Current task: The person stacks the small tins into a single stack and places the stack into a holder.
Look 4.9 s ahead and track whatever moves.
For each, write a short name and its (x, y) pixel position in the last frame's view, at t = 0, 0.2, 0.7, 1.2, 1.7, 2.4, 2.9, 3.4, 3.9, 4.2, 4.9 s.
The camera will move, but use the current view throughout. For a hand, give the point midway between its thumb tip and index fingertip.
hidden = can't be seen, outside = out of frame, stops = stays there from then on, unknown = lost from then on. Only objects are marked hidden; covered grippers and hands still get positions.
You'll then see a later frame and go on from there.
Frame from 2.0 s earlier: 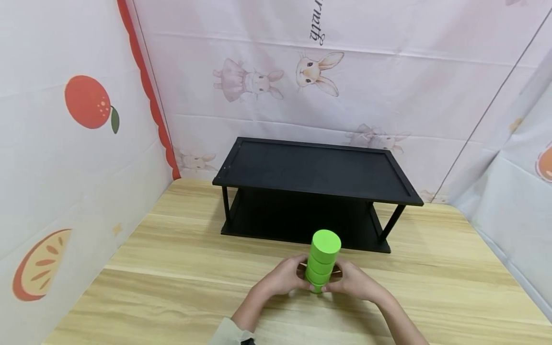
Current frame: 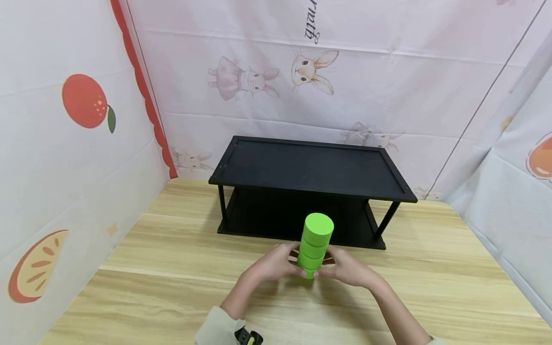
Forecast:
stack of green tins: (314, 244) (314, 243) (314, 238) (314, 235) (317, 232) (317, 230) (316, 229) (316, 228) (315, 226) (315, 223) (316, 218)
left hand: (303, 262) (303, 260) (303, 257) (302, 253) (304, 251) (305, 249) (305, 248) (306, 247) (305, 245) (305, 243) (306, 237)
right hand: (308, 262) (307, 261) (308, 257) (307, 256) (309, 253) (309, 250) (309, 250) (309, 249) (309, 247) (308, 245) (308, 239)

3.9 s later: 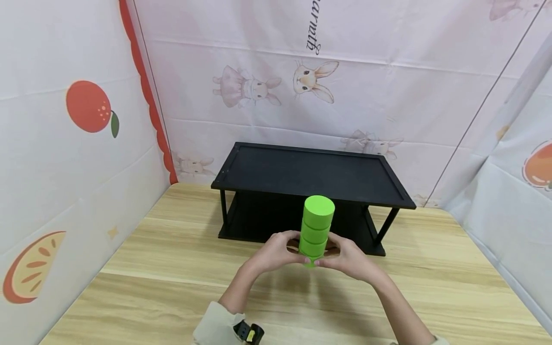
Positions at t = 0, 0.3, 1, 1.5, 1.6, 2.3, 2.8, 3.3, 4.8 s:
stack of green tins: (316, 230) (316, 227) (316, 222) (316, 218) (316, 217) (317, 210) (316, 205) (317, 201) (319, 185)
left hand: (306, 249) (305, 247) (306, 241) (305, 237) (305, 236) (306, 229) (306, 225) (307, 221) (308, 206)
right hand: (309, 251) (309, 249) (309, 243) (308, 240) (308, 239) (309, 232) (309, 228) (310, 224) (311, 210)

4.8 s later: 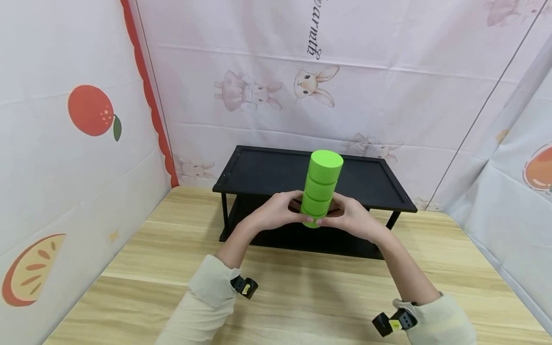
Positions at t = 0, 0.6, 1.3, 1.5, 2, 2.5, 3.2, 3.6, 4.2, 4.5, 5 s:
stack of green tins: (320, 188) (322, 180) (319, 166) (318, 163) (318, 156) (315, 152) (316, 149) stops
left hand: (309, 208) (310, 201) (307, 187) (307, 184) (306, 176) (306, 171) (306, 169) (305, 168) (304, 165) stops
right hand: (312, 212) (313, 205) (310, 190) (310, 187) (309, 179) (309, 174) (310, 171) (308, 170) stops

